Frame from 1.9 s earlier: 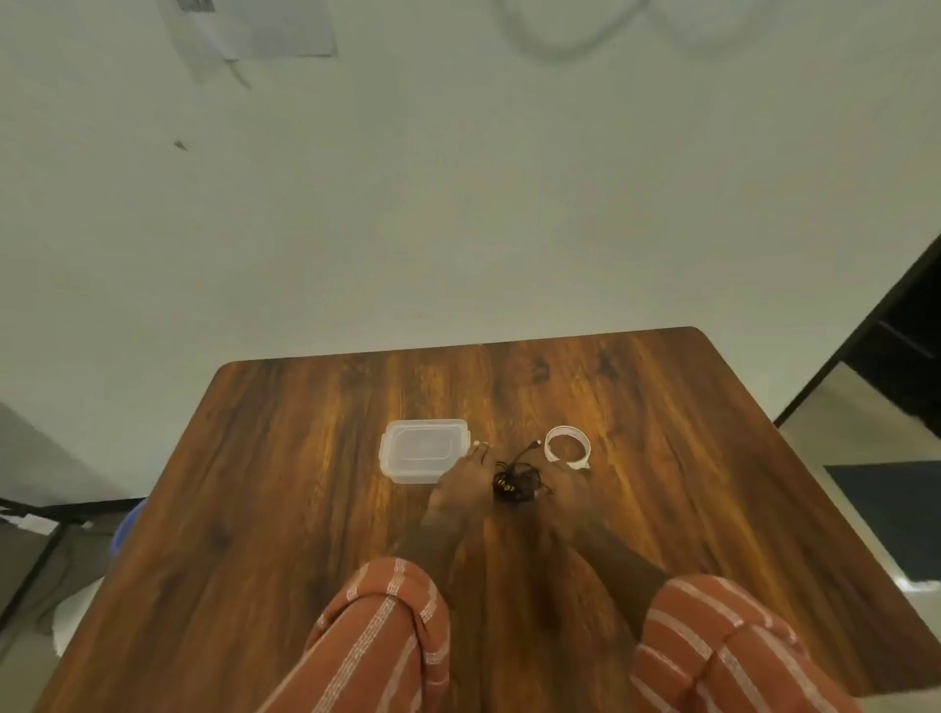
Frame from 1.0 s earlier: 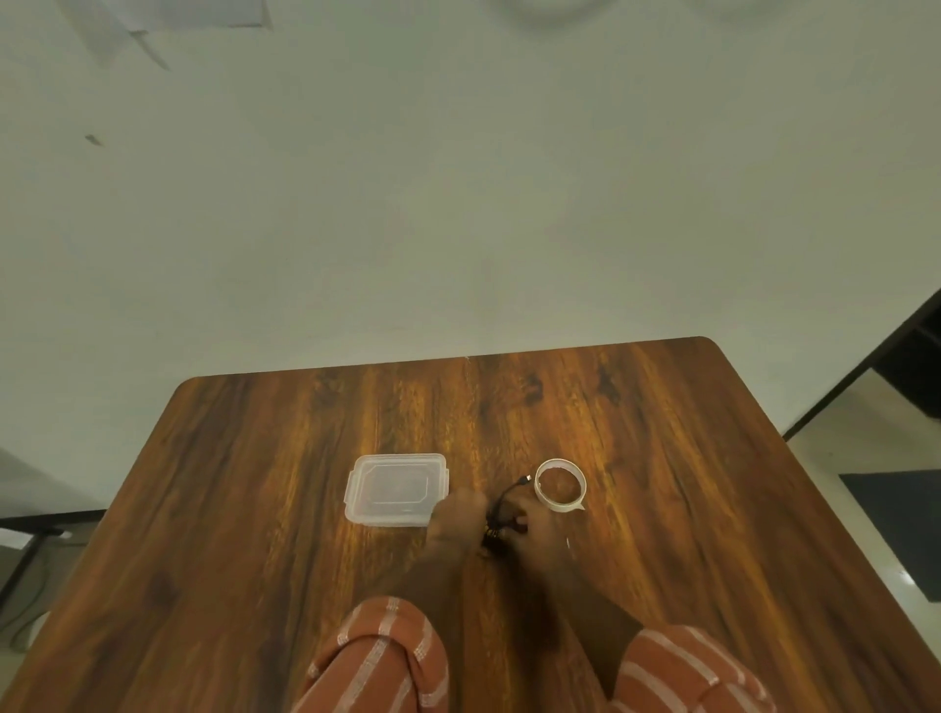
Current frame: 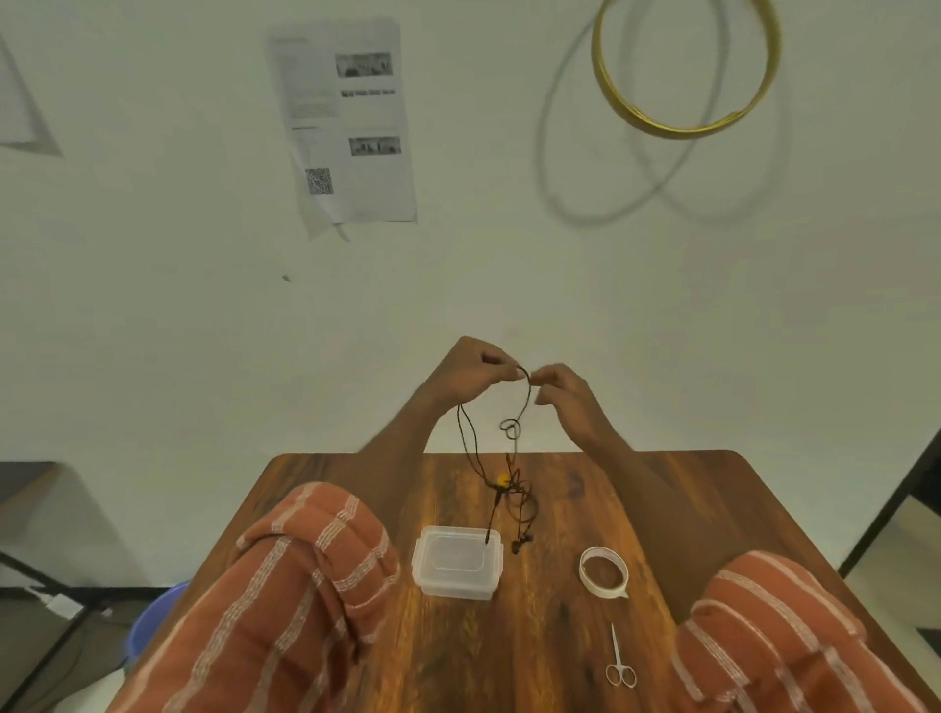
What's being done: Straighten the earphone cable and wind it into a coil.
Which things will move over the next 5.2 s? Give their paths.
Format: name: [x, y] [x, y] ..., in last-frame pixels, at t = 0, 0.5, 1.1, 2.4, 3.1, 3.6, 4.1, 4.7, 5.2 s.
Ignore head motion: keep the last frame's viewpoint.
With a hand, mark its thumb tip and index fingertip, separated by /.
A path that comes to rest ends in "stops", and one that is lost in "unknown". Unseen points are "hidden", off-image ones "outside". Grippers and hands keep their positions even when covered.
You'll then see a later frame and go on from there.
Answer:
black earphone cable with yellow clip: [510, 448] [523, 362] [521, 401] [511, 386] [484, 379] [438, 273] [474, 378] [482, 345] [466, 284]
left hand: [520, 372]/[521, 374] [431, 392]/[427, 410] [470, 342]/[471, 361] [508, 368]/[535, 408] [492, 351]/[501, 399] [411, 206]/[434, 221] [455, 313]/[460, 334] [511, 310]/[524, 324] [478, 244]/[503, 247]
right hand: [530, 396]/[525, 387] [581, 358]/[581, 358] [494, 341]/[482, 356] [528, 319]/[522, 334] [534, 341]/[519, 358] [503, 430]/[487, 442] [538, 418]/[530, 448] [508, 397]/[489, 378] [444, 415]/[466, 380]

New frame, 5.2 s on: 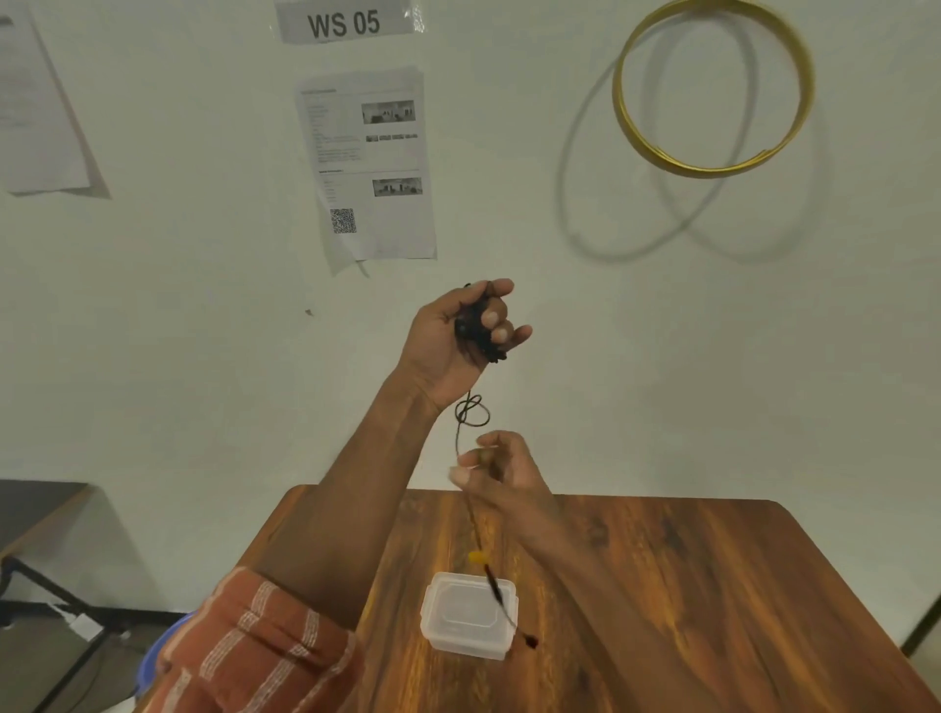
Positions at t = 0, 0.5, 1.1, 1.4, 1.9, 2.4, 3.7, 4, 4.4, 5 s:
black earphone cable with yellow clip: [475, 332] [510, 340] [482, 317] [509, 321] [495, 424] [464, 357] [463, 354] [485, 445] [483, 431] [483, 464]
left hand: [488, 291]/[514, 296] [523, 291]/[525, 306] [492, 244]/[501, 261] [527, 269]/[546, 288] [514, 389]/[520, 426] [459, 298]/[468, 317] [481, 343]/[496, 377] [509, 405]/[516, 462] [485, 395]/[479, 423] [481, 439]/[490, 457]
right hand: [448, 471]/[475, 430] [470, 404]/[532, 345] [483, 545]/[479, 528] [477, 420]/[491, 387] [550, 404]/[541, 409] [506, 446]/[490, 450] [496, 453]/[478, 451] [526, 424]/[518, 401] [513, 418]/[492, 422] [495, 441]/[477, 454]

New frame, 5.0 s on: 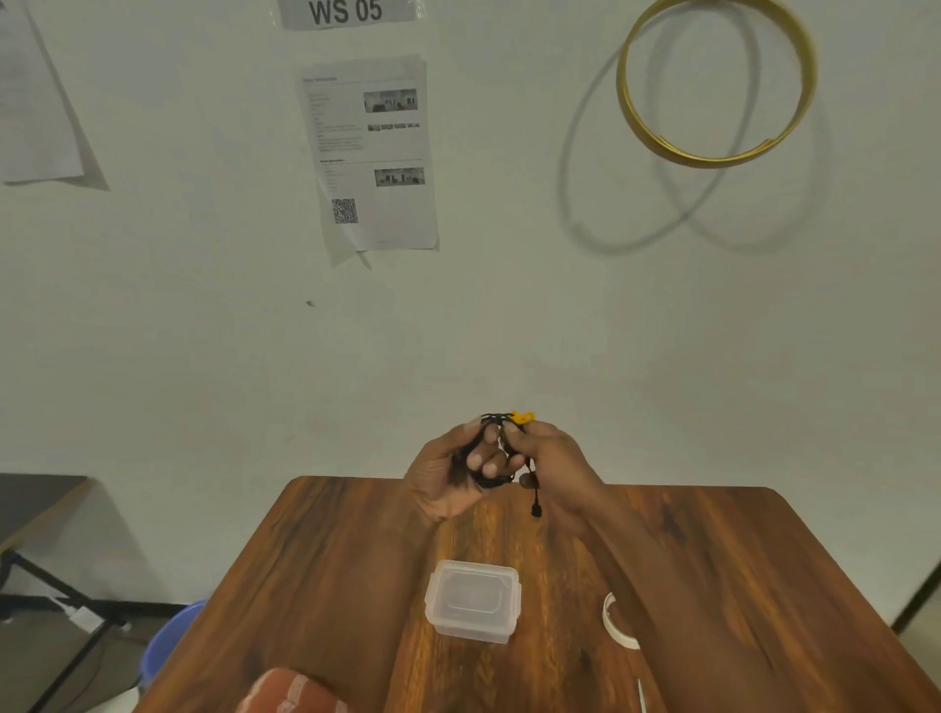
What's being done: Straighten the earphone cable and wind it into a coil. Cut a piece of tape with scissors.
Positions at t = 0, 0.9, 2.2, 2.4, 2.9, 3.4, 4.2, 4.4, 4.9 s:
black earphone cable with yellow clip: [496, 448] [518, 471] [523, 708] [523, 712] outside stops
roll of white tape: [620, 622] [620, 622] [620, 622] [620, 622] [620, 622] [616, 625] [602, 544] [593, 538] [573, 542]
left hand: [492, 425]/[500, 443] [505, 423]/[509, 456] [508, 709]/[506, 703] [510, 711]/[504, 702] [461, 667]/[460, 670] [520, 614]/[518, 599] [584, 565]/[582, 544] [572, 567]/[570, 534] [546, 517]/[555, 523]
right hand: [504, 428]/[486, 441] [534, 447]/[499, 453] [540, 700]/[541, 698] [534, 707]/[541, 707] [654, 651]/[646, 624] [616, 621]/[613, 621] [588, 582]/[597, 534] [578, 578]/[586, 530] [555, 578]/[551, 539]

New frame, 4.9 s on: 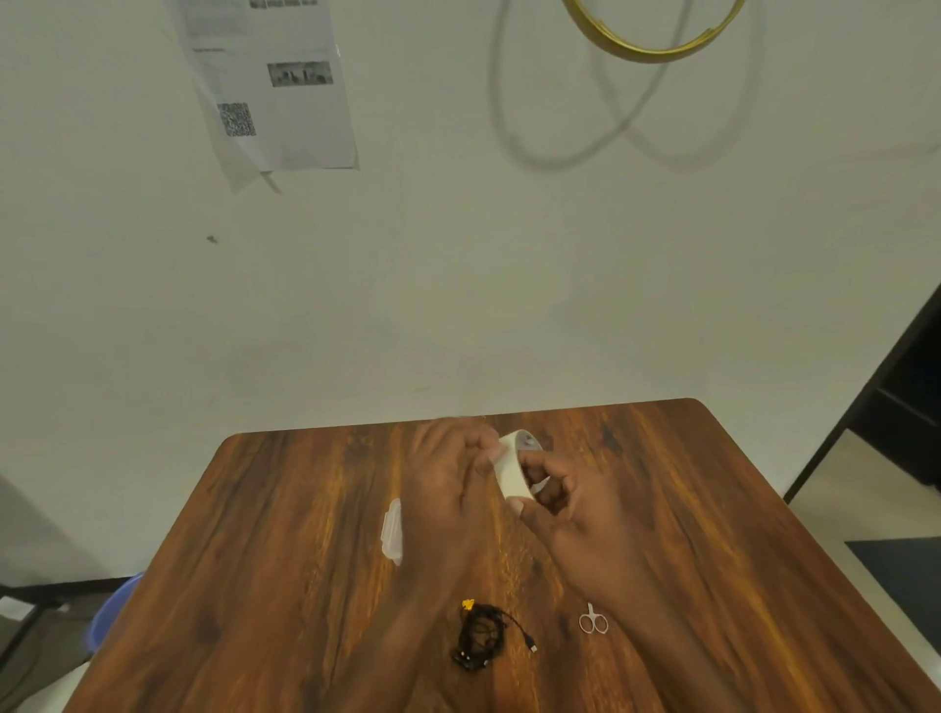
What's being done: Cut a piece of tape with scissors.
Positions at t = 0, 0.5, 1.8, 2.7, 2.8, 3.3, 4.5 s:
roll of white tape: [520, 465] [544, 479] hidden hidden hidden [507, 428] [506, 430]
small metal scissors: [593, 617] [593, 617] hidden hidden hidden [500, 463] [484, 472]
left hand: [492, 443]/[502, 449] [469, 403]/[472, 409] unknown
right hand: [504, 501]/[498, 464] [538, 490]/[514, 459] unknown

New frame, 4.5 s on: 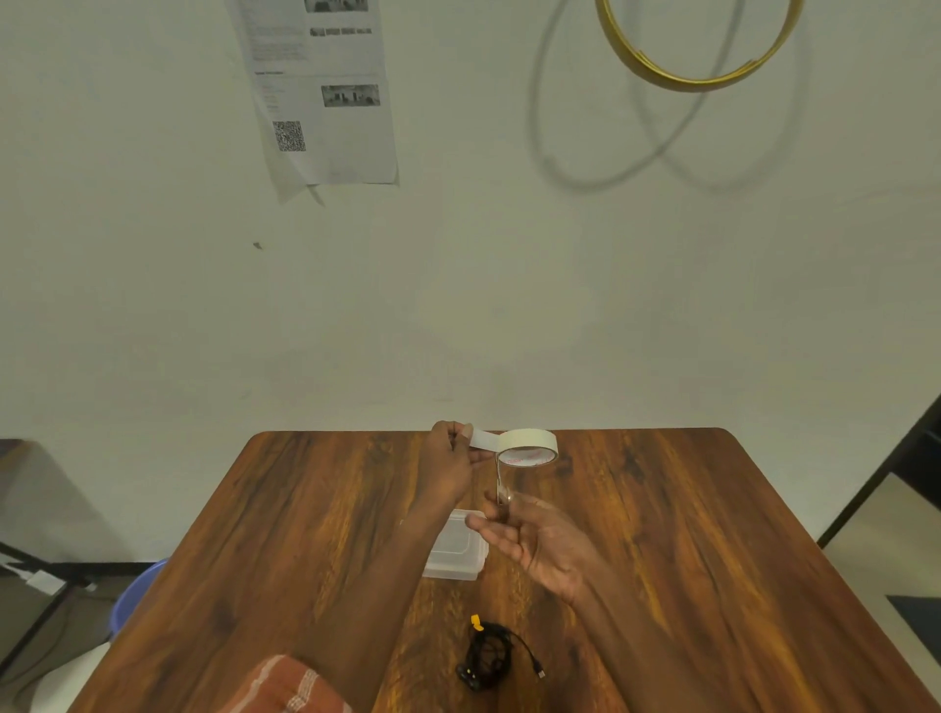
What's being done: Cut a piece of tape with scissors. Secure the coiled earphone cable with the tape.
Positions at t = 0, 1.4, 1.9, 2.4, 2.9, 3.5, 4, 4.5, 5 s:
roll of white tape: [526, 447] [537, 442] [543, 504] [550, 520] [556, 533] [574, 536] [545, 567] [514, 561] [514, 561]
small metal scissors: [501, 487] [507, 469] [540, 557] [589, 584] stops
small piece of white tape: hidden hidden hidden hidden hidden [505, 515] [486, 550] [514, 497] [524, 493]
left hand: [464, 427]/[470, 433] [467, 424]/[476, 433] [486, 481]/[495, 491] unknown
right hand: [497, 499]/[481, 502] [497, 478]/[487, 485] [530, 552]/[521, 572] [571, 626]/[586, 628] [577, 574]/[590, 573] [594, 551]/[587, 553] [553, 597]/[560, 599] [528, 514]/[514, 534] [525, 499]/[519, 491]

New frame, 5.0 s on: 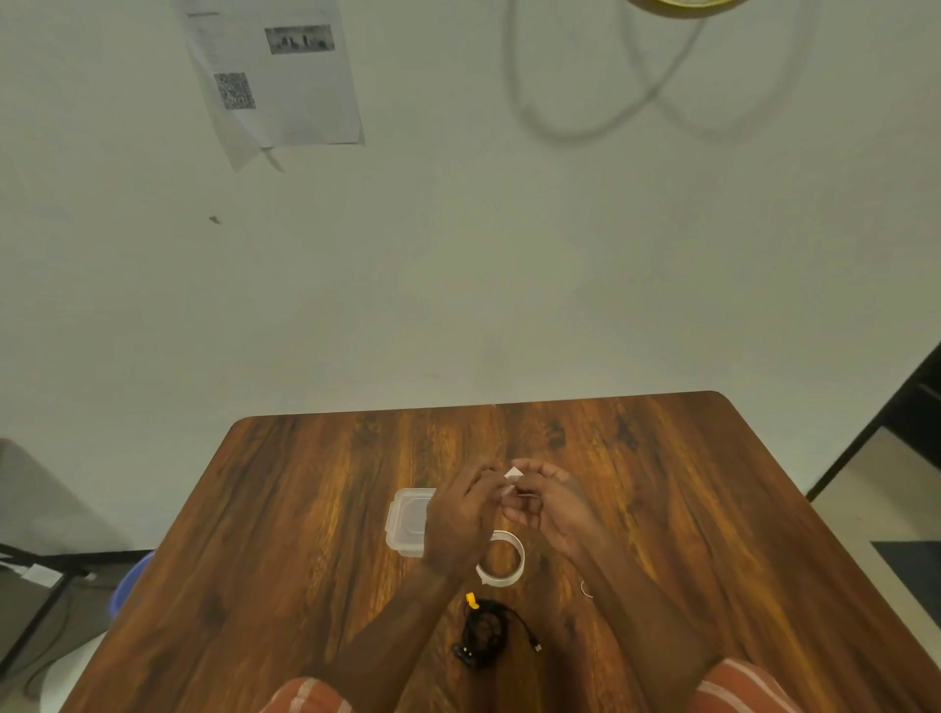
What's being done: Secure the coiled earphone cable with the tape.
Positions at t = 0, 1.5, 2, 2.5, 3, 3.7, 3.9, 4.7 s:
black earphone cable with yellow clip: [484, 632] [490, 636] [486, 633] [479, 636] [497, 598] [509, 551] [512, 542] [500, 490]
small piece of white tape: [513, 475] [518, 602] [512, 614] [518, 584] [506, 561] [534, 503] [542, 492] [542, 471]
left hand: [499, 481]/[504, 476] [484, 638]/[468, 639] [477, 628]/[474, 618] [469, 623]/[469, 600] [488, 584]/[494, 575] [518, 533]/[526, 528] [522, 524]/[518, 511] [496, 466]/[502, 483]
right hand: [514, 480]/[508, 471] [522, 605]/[516, 604] [521, 620]/[509, 617] [521, 587]/[518, 590] [511, 567]/[500, 568] [538, 514]/[520, 510] [550, 504]/[528, 508] [552, 472]/[548, 476]

